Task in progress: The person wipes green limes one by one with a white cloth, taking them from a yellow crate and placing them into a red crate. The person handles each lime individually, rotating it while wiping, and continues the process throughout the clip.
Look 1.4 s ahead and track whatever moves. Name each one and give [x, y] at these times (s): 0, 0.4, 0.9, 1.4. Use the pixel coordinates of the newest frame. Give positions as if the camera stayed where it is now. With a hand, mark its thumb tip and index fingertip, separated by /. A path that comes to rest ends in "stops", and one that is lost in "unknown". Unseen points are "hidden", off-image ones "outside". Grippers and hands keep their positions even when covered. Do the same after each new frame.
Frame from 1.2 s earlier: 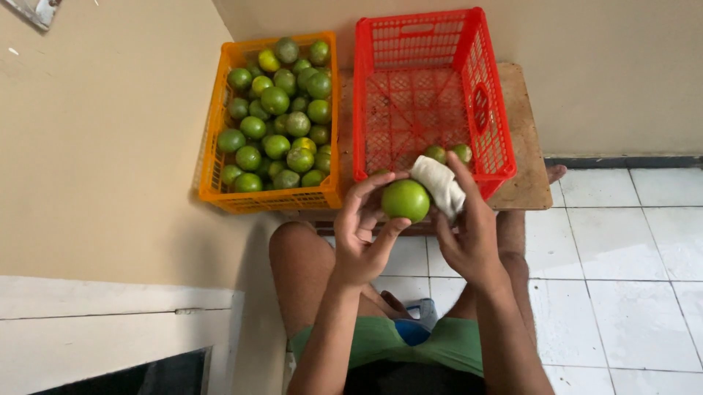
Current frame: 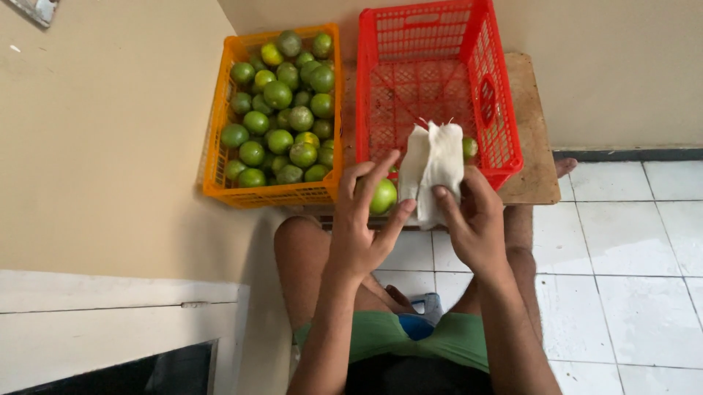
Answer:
green lime: [379, 196] [374, 208] [383, 213] [414, 209]
white cloth: [432, 173] [416, 194] [432, 208] [451, 194]
left hand: [415, 201]/[395, 152] [423, 231]/[415, 178] [421, 239]/[412, 177] [433, 242]/[419, 188]
right hand: [439, 188]/[438, 177] [422, 225]/[423, 201] [423, 207]/[428, 182] [429, 216]/[439, 177]

